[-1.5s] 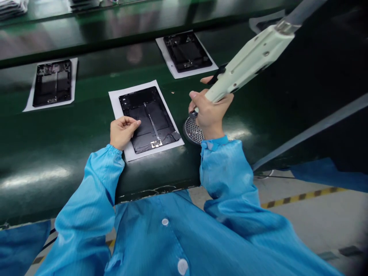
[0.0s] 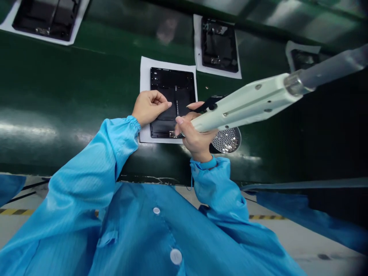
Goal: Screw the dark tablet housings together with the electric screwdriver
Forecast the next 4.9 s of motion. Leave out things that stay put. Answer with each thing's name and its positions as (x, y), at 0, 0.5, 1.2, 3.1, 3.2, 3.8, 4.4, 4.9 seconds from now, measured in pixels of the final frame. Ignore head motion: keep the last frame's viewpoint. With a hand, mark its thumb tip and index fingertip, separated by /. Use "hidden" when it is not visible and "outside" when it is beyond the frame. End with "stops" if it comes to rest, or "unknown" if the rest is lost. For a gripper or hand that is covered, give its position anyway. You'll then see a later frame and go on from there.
white electric screwdriver: (244, 106) (238, 109) (292, 94) (234, 77) (229, 73) (235, 77) (279, 78) (309, 79)
dark tablet housing on white sheet: (173, 102) (172, 102) (178, 102) outside stops
dark tablet housing on white sheet: (219, 45) (219, 45) (219, 45) (192, 21) (191, 22) (181, 18) (173, 91) (170, 97)
left hand: (171, 104)/(165, 106) (172, 104)/(165, 106) (156, 100)/(151, 102) (175, 70)/(174, 71) (180, 64)/(180, 66) (173, 43)/(176, 46) (168, 126)/(170, 127) (175, 128)/(174, 129)
right hand: (178, 119)/(187, 108) (176, 120)/(185, 110) (205, 105)/(221, 97) (225, 104)/(230, 66) (215, 108)/(227, 65) (229, 99)/(220, 90) (252, 86)/(251, 95) (257, 81)/(268, 76)

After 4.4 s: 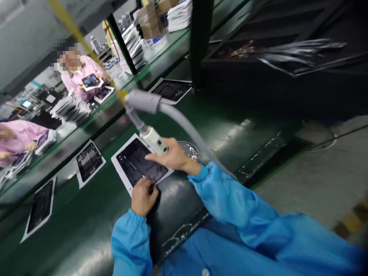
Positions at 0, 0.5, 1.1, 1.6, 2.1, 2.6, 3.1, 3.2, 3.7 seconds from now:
white electric screwdriver: (154, 141) (171, 120) (169, 123) (167, 124) (177, 120) (175, 121) (153, 153) (151, 157) (152, 166)
dark tablet housing on white sheet: (140, 163) (137, 168) (138, 168) (138, 168) (138, 168) (139, 167) (135, 167) stops
left hand: (153, 186)/(156, 184) (158, 184)/(160, 183) (150, 182)/(148, 179) (149, 181)/(149, 181) (154, 182)/(155, 182) stops
right hand: (146, 157)/(156, 152) (157, 137)/(158, 131) (156, 139)/(158, 134) (156, 140)/(157, 136) (159, 138)/(160, 133) (156, 140)/(160, 136) (140, 172)/(142, 166) (140, 175)/(141, 170) (142, 181)/(145, 178)

